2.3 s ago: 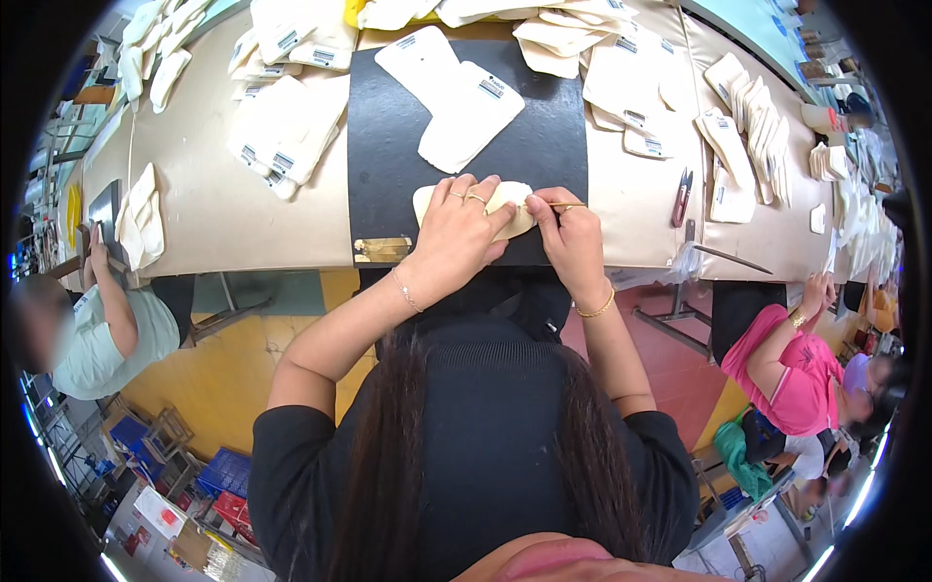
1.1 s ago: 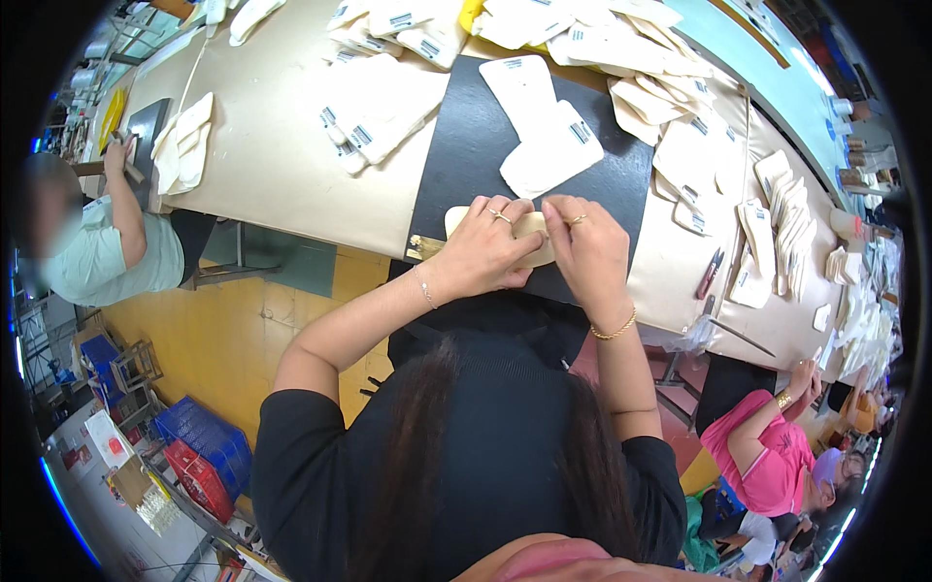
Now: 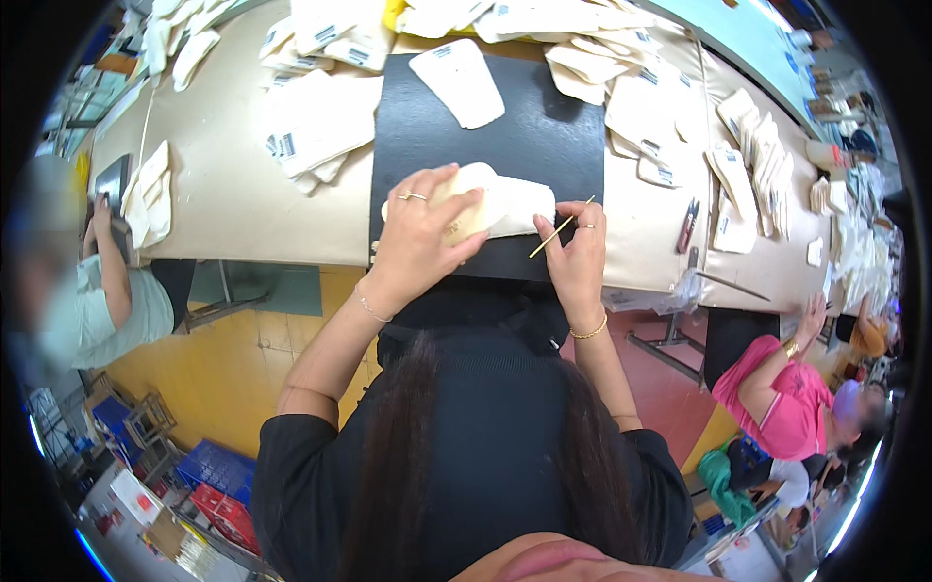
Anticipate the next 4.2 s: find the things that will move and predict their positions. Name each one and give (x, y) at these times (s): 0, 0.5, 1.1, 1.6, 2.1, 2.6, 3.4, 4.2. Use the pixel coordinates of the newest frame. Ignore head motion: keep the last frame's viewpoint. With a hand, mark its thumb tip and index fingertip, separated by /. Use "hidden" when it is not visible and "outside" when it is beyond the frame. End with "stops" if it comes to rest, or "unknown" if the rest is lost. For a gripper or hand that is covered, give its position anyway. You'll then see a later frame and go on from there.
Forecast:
pale yellow template: (444, 204) (491, 210) (493, 209) (491, 210) (491, 209) (493, 212) (475, 254) (488, 227)
thin gold marking pen: (561, 227) (575, 253) (593, 250) (565, 207) (559, 207) (574, 201) (553, 207) (591, 260)
cream shoe tongue: (501, 207) (498, 209) (500, 207) (494, 208) (496, 208) (495, 211) (330, 121) (330, 121)
cream shoe tongue: (459, 81) (459, 81) (459, 81) (459, 81) (459, 81) (459, 81) (491, 153) (504, 222)
left hand: (476, 236)/(475, 194) (503, 243)/(520, 211) (506, 243)/(524, 211) (508, 243)/(524, 210) (509, 243)/(522, 209) (503, 245)/(523, 215) (490, 296)/(511, 256) (504, 257)/(528, 219)
right hand: (542, 216)/(562, 205) (561, 232)/(567, 230) (578, 216)/(572, 209) (540, 191)/(551, 207) (538, 208)/(546, 208) (541, 184)/(547, 187) (521, 182)/(522, 154) (570, 234)/(573, 219)

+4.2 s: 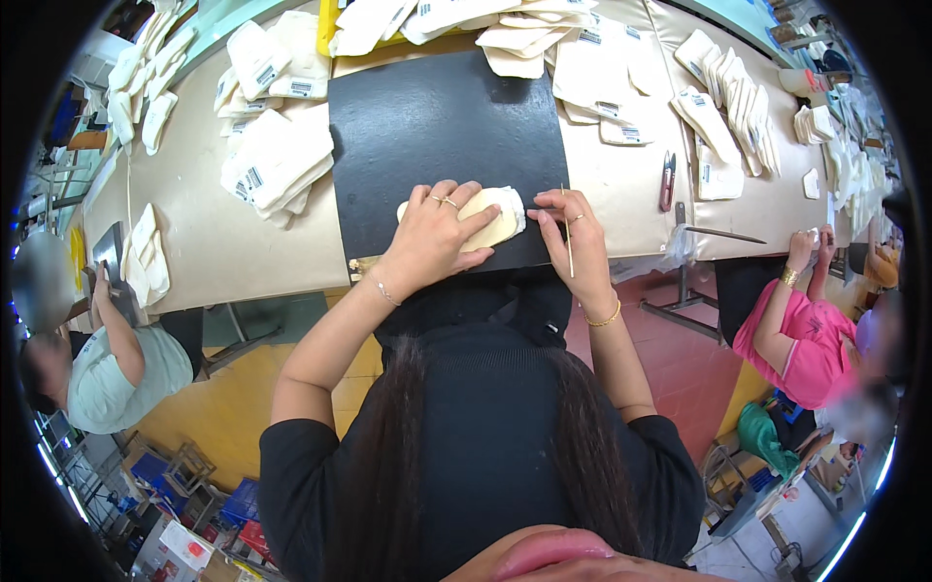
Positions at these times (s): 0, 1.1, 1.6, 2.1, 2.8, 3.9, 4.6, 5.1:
pale yellow template: (459, 224) (466, 219) (465, 220) (468, 222) (303, 163) (468, 211) stops
thin gold marking pen: (568, 237) (551, 211) (538, 212) (526, 216) (377, 64) (564, 216) (577, 209) (549, 197)
cream shoe tongue: (470, 217) (469, 215) (468, 217) (468, 219) (297, 152) (286, 167) stops
cream shoe tongue: hidden hidden hidden hidden (354, 32) (480, 204) (477, 214) (473, 209)
left hand: (482, 251)/(497, 208) (489, 248)/(501, 209) (489, 251)/(500, 212) (492, 251)/(501, 212) (331, 180)/(330, 146) (495, 245)/(505, 204) stops
right hand: (541, 215)/(541, 199) (523, 200)/(526, 210) (512, 212)/(516, 211) (510, 215)/(514, 216) (376, 55)/(368, 43) (552, 202)/(542, 186) (561, 201)/(558, 175) (519, 195)/(524, 193)

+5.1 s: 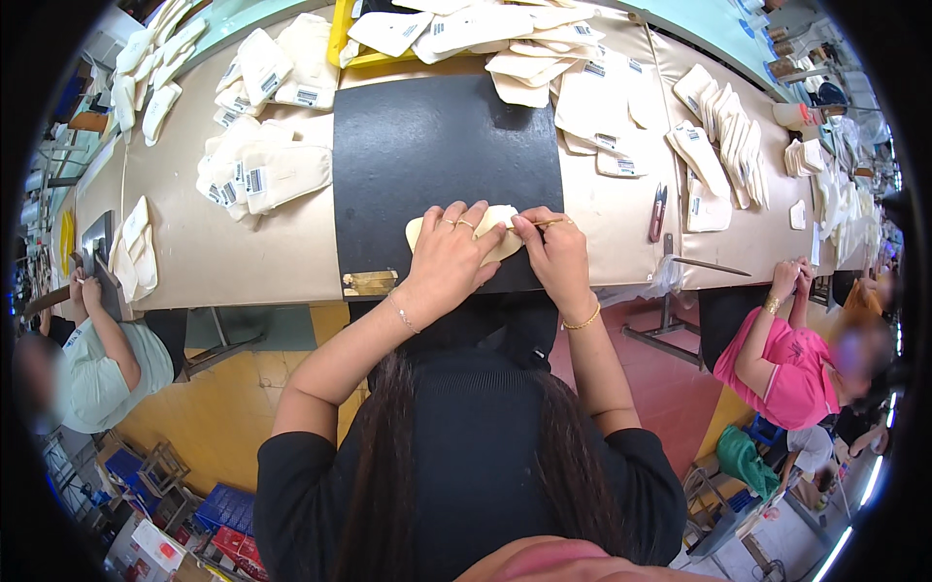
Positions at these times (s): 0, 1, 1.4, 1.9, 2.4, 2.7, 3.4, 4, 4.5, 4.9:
pale yellow template: (465, 236) (313, 165) (412, 258) (426, 230) (453, 229) (457, 235) (465, 233) (466, 234) (472, 236) (441, 222)
thin gold marking pen: (543, 224) (477, 104) (418, 59) (489, 283) (544, 251) (552, 257) (548, 240) (531, 227) (534, 228) (587, 194)
cream shoe tongue: (470, 233) (304, 161) (261, 169) stops
cream shoe tongue: (389, 32) (389, 32) (387, 40) (454, 220) (474, 223) (471, 231) (470, 231) (471, 231) (473, 234) (441, 222)
left hand: (490, 265)/(500, 228) (360, 186)/(353, 147) (438, 285)/(441, 235) (449, 220)/(425, 178) (482, 252)/(491, 203) (479, 267)/(495, 228) (488, 264)/(502, 228) (489, 264)/(500, 229) (496, 267)/(502, 233) (469, 252)/(474, 215)
right hand: (515, 221)/(519, 219) (469, 90)/(466, 70) (424, 55)/(411, 44) (471, 288)/(482, 279) (518, 255)/(532, 251) (531, 262)/(537, 256) (533, 232)/(530, 225) (514, 227)/(522, 228) (512, 221)/(530, 230) (551, 168)/(554, 188)

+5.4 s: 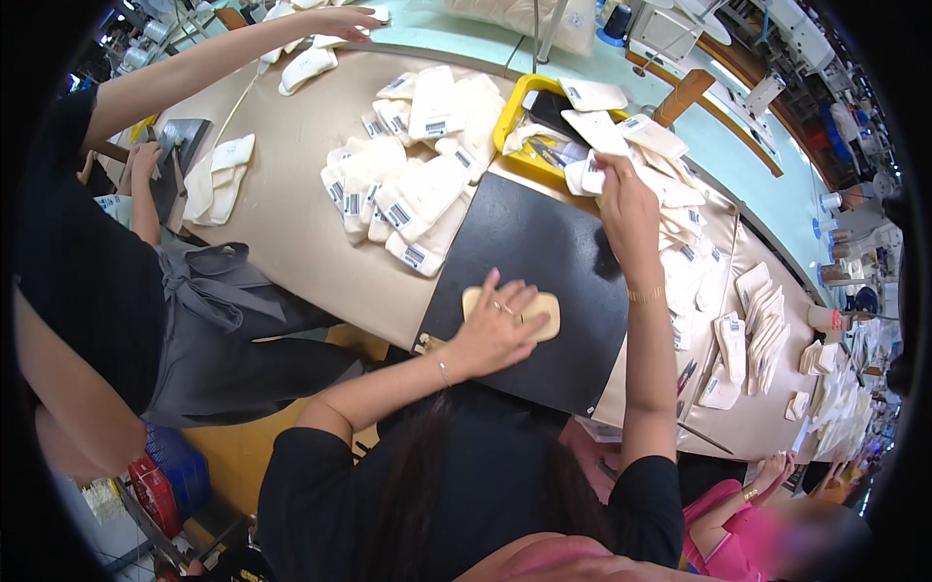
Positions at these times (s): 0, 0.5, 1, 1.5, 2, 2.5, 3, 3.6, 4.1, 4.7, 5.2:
pale yellow template: (511, 313) (513, 319) (495, 356) (514, 323) (510, 336) (534, 333) (534, 332) (533, 332) (531, 332) (438, 211) (503, 330)
thin gold marking pen: (624, 344) (603, 330) (582, 316) (575, 360) (601, 383) (591, 387) (610, 375) (582, 352) (579, 354) (613, 226) (628, 122)
cream shoe tongue: (594, 95) (594, 93) (591, 282) (562, 321) (548, 341) (545, 336) (544, 334) (541, 334) (538, 334) (442, 210) (427, 202)
cream shoe tongue: (596, 131) (596, 131) (596, 131) (596, 131) (596, 131) (596, 131) (596, 131) (596, 131) (596, 131) (596, 131) (595, 104)
left hand: (527, 342)/(544, 312) (532, 349)/(546, 320) (506, 386)/(524, 357) (528, 358)/(548, 325) (523, 368)/(545, 341) (539, 364)/(563, 344) (538, 365)/(562, 344) (537, 365)/(557, 344) (538, 365)/(561, 344) (469, 245)/(480, 208) (512, 363)/(533, 337)
right hand: (604, 169)/(596, 154) (580, 99)/(582, 97) (568, 305)/(572, 285) (568, 346)/(577, 326) (596, 370)/(599, 353) (592, 371)/(593, 358) (600, 356)/(595, 350) (567, 347)/(573, 351) (569, 344)/(576, 352) (616, 196)/(620, 189) (607, 136)/(616, 120)

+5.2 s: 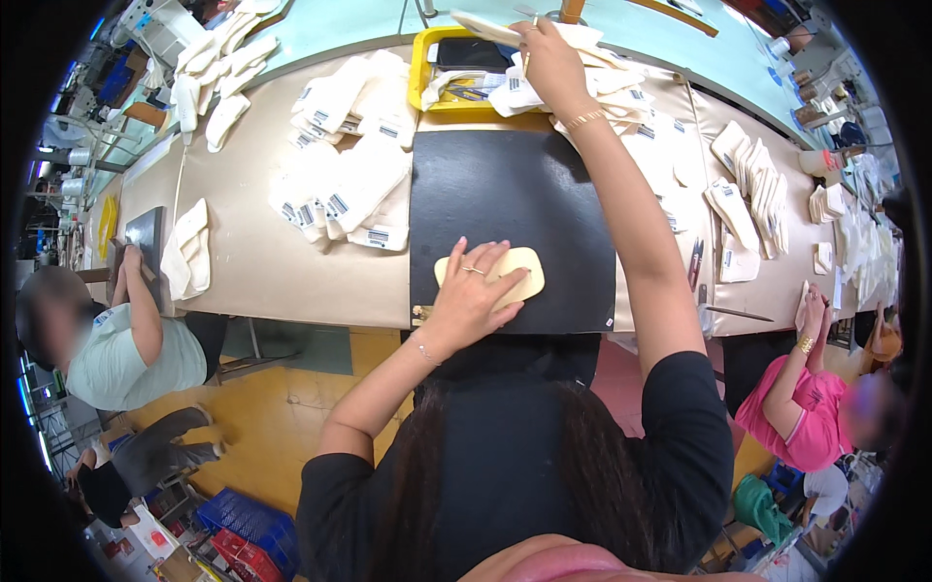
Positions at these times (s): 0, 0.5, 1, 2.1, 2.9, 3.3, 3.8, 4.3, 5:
pale yellow template: (491, 275) (497, 263) (515, 277) (519, 276) (528, 263) (531, 263) (500, 262) (479, 261) (496, 279)
thin gold marking pen: (530, 32) (607, 282) (601, 302) (596, 276) (587, 249) (592, 255) (624, 273) (617, 272) (606, 272)
cream shoe tongue: (491, 29) (527, 271) (532, 274) (527, 274) (526, 268) (529, 268) (505, 265) (378, 184) (378, 184)
cream shoe tongue: hidden hidden hidden hidden hidden hidden (546, 85) (558, 77) (528, 270)
left hand: (513, 304)/(522, 270) (516, 292)/(524, 256) (537, 306)/(545, 269) (535, 305)/(551, 272) (555, 297)/(555, 271) (554, 295)/(553, 270) (518, 293)/(528, 259) (497, 291)/(511, 253) (522, 308)/(532, 270)
right hand: (516, 53)/(518, 35) (578, 257)/(586, 234) (587, 280)/(582, 270) (574, 260)/(575, 271) (573, 259)/(581, 261) (573, 259)/(581, 262) (602, 252)/(599, 261) (580, 101)/(576, 80) (585, 245)/(584, 226)

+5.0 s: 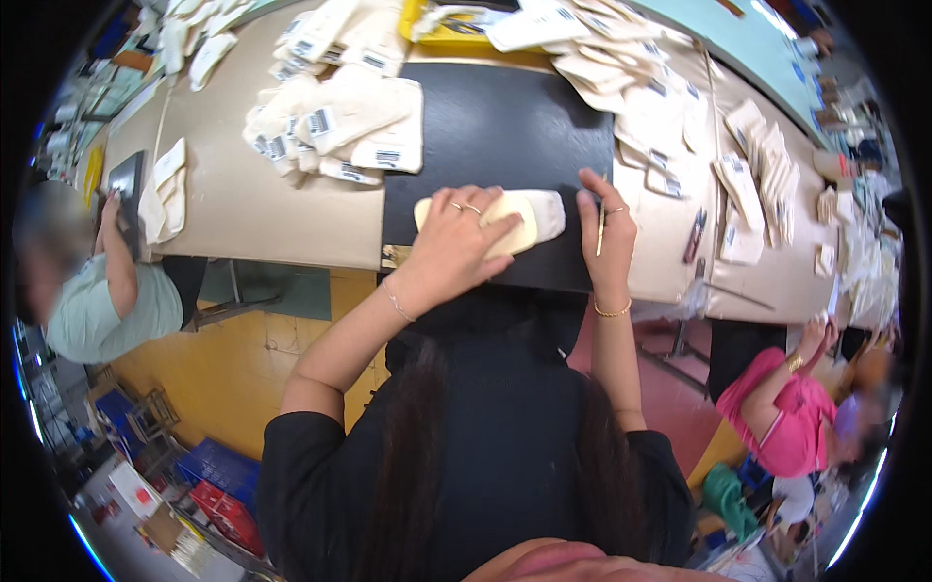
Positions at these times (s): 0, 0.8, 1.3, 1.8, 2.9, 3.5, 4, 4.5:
pale yellow template: (478, 223) (500, 214) (501, 214) (503, 217) (504, 217) (487, 210) (488, 211) (419, 167)
thin gold marking pen: (600, 227) (591, 251) (581, 210) (570, 219) (559, 212) (598, 218) (614, 107) (616, 11)
cream shoe tongue: (513, 215) (513, 210) (507, 211) (507, 215) (507, 216) (497, 208) (378, 113) (378, 113)
left hand: (504, 257)/(517, 216) (522, 247)/(538, 211) (524, 247)/(539, 213) (526, 251)/(539, 213) (527, 250)/(538, 213) (511, 240)/(524, 201) (509, 243)/(523, 204) (453, 189)/(446, 153)
right hand: (579, 196)/(580, 175) (585, 233)/(580, 213) (552, 198)/(560, 211) (547, 217)/(552, 220) (544, 217)/(552, 216) (569, 207)/(566, 199) (607, 57)/(610, 32) (601, 0)/outside

